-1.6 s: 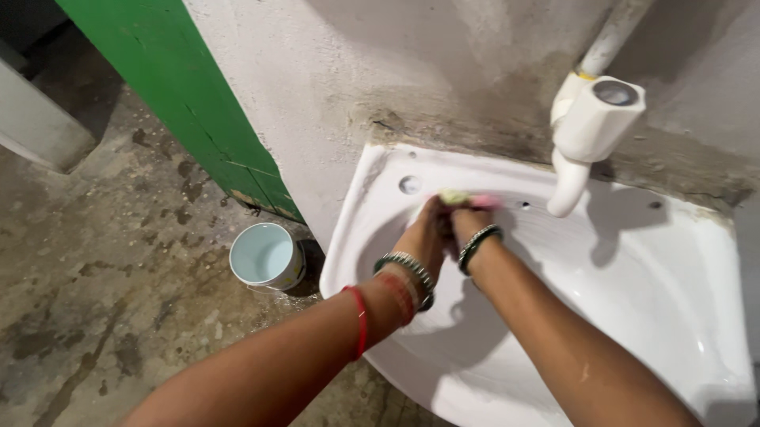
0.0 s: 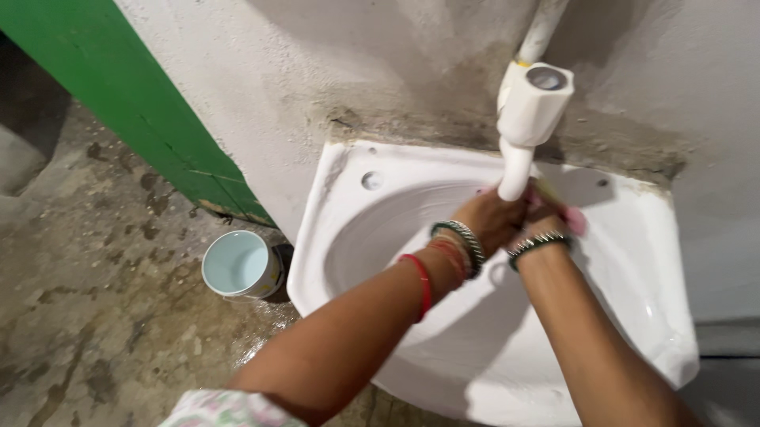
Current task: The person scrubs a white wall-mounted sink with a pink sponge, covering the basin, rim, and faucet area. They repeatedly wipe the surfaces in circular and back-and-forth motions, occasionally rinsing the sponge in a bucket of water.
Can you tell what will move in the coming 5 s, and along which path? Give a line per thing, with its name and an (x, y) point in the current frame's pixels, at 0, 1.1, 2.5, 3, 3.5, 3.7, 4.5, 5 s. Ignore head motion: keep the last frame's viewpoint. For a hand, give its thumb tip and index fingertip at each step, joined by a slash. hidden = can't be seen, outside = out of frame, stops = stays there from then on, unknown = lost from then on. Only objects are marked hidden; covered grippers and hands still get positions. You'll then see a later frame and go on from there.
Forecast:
pink and yellow sponge cloth: (553, 210) (422, 204) (494, 184) (539, 194) (384, 217) (453, 189) (404, 206) (505, 183)
left hand: (510, 234)/(523, 209) (410, 260)/(412, 230) (474, 226)/(486, 196) (506, 230)/(514, 200) (380, 279)/(374, 254) (428, 239)/(430, 217) (408, 262)/(401, 232) (489, 220)/(492, 191)
right hand: (497, 211)/(508, 191) (417, 200)/(409, 205) (484, 179)/(481, 176) (512, 185)/(498, 181) (380, 229)/(384, 224) (444, 186)/(438, 187) (417, 204)/(398, 214) (496, 181)/(484, 180)

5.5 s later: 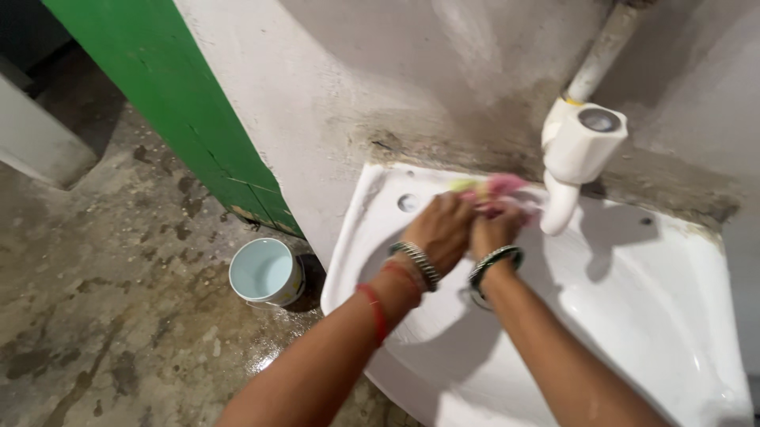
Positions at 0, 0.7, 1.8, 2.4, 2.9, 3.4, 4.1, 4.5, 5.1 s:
pink and yellow sponge cloth: (494, 193) (470, 164) (445, 171) (644, 267) (663, 250) (705, 329) (706, 301) (697, 381) (684, 323)
left hand: (467, 232)/(471, 212) (460, 206)/(460, 168) (451, 202)/(436, 156) (669, 291)/(643, 234) (697, 301)/(648, 234) outside/(704, 278) (747, 336)/(691, 256) outside/(685, 324) (731, 384)/(658, 298)
right hand: (482, 206)/(498, 199) (473, 206)/(468, 192) (459, 206)/(448, 176) (645, 295)/(631, 260) (656, 289)/(647, 258) (655, 337)/(690, 287) (670, 316)/(705, 263) (654, 380)/(697, 328) (640, 343)/(675, 297)

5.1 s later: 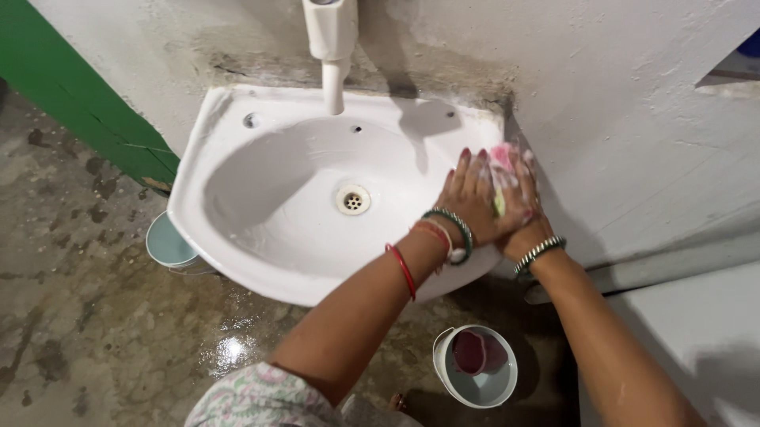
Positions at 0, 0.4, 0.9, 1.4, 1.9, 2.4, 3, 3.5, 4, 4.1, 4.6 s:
pink and yellow sponge cloth: (502, 180) (444, 257) (289, 250) (372, 274) (307, 249) (298, 267) (230, 199) (245, 129) (283, 133) (282, 142) (227, 172)
left hand: (527, 214)/(486, 165) (470, 304)/(433, 261) (292, 269)/(286, 241) (360, 297)/(358, 265) (303, 280)/(296, 245) (294, 298)/(292, 266) (235, 220)/(229, 200) (266, 138)/(274, 129) (263, 110)/(289, 129) (263, 123)/(285, 128) (232, 178)/(236, 178)
right hand: (479, 207)/(498, 162) (429, 291)/(436, 244) (295, 277)/(308, 251) (372, 292)/(368, 269) (317, 266)/(313, 245) (316, 282)/(300, 263) (251, 227)/(218, 198) (225, 130)/(223, 127) (249, 113)/(255, 114) (256, 122)/(257, 123) (228, 185)/(218, 162)

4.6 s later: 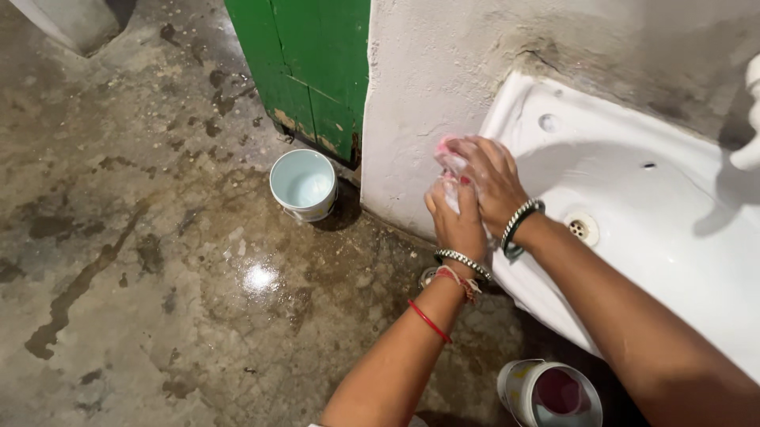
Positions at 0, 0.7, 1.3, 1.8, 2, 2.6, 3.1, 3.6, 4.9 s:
pink and yellow sponge cloth: (451, 171) (570, 326) (639, 334) (699, 324) (722, 253) (703, 190) (725, 215) (685, 331) (726, 225)
left hand: (468, 183)/(446, 176) (589, 302)/(552, 292) (645, 308)/(609, 300) (659, 303)/(626, 286) (705, 261)/(672, 234) (702, 205)/(674, 180) (731, 225)/(698, 217) (685, 343)/(654, 306) (696, 251)/(718, 210)
right hand: (449, 186)/(445, 158) (568, 311)/(565, 294) (650, 349)/(664, 332) (735, 341)/(736, 318) (747, 269)/(738, 251) (739, 213)/(720, 190) (754, 222)/(725, 208) (716, 345)/(706, 321) (713, 247)/(757, 211)

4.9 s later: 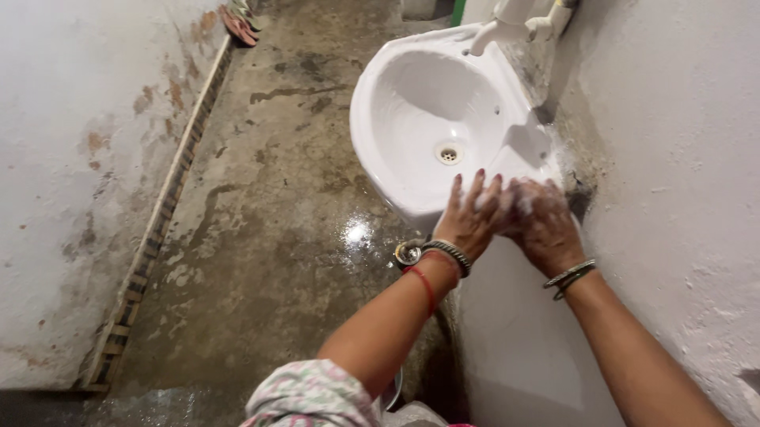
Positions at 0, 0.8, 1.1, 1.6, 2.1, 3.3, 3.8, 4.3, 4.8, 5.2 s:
pink and yellow sponge cloth: (508, 206) (514, 204) (498, 209) (517, 203) (449, 215) (502, 198) (472, 204) (475, 224) (546, 220) (471, 223)
left hand: (484, 222)/(508, 187) (500, 224)/(504, 188) (482, 220)/(486, 194) (498, 216)/(500, 191) (454, 250)/(446, 181) (488, 215)/(489, 175) (438, 230)/(466, 194) (444, 255)/(476, 231) (501, 248)/(542, 225) (437, 251)/(474, 233)
right hand: (497, 231)/(514, 182) (492, 225)/(510, 186) (473, 225)/(492, 192) (501, 215)/(510, 186) (459, 234)/(457, 195) (505, 206)/(501, 179) (475, 218)/(472, 201) (465, 238)/(476, 227) (514, 232)/(536, 227) (459, 240)/(471, 226)

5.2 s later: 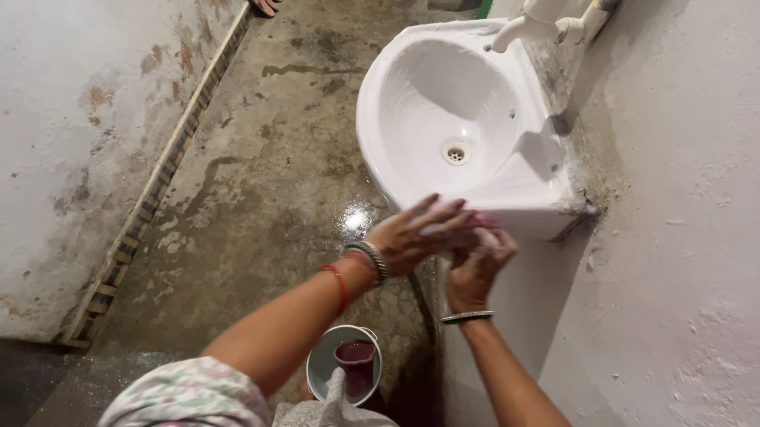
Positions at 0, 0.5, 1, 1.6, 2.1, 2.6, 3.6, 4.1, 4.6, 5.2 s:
pink and yellow sponge cloth: (480, 227) (506, 229) (541, 206) (393, 187) (406, 179) (389, 145) (488, 213) (552, 198) (492, 212) (544, 183)
left hand: (441, 252)/(482, 238) (462, 249)/(502, 231) (535, 218)/(530, 188) (392, 195)/(401, 162) (406, 195)/(410, 158) (382, 157)/(397, 134) (469, 243)/(477, 192) (548, 207)/(546, 175) (476, 222)/(484, 188) (535, 192)/(532, 171)
right hand: (465, 243)/(479, 230) (485, 239)/(503, 229) (550, 202)/(543, 185) (384, 211)/(394, 171) (397, 212)/(409, 159) (385, 172)/(398, 141) (498, 223)/(488, 196) (564, 188)/(554, 176) (503, 201)/(496, 196) (549, 187)/(542, 175)

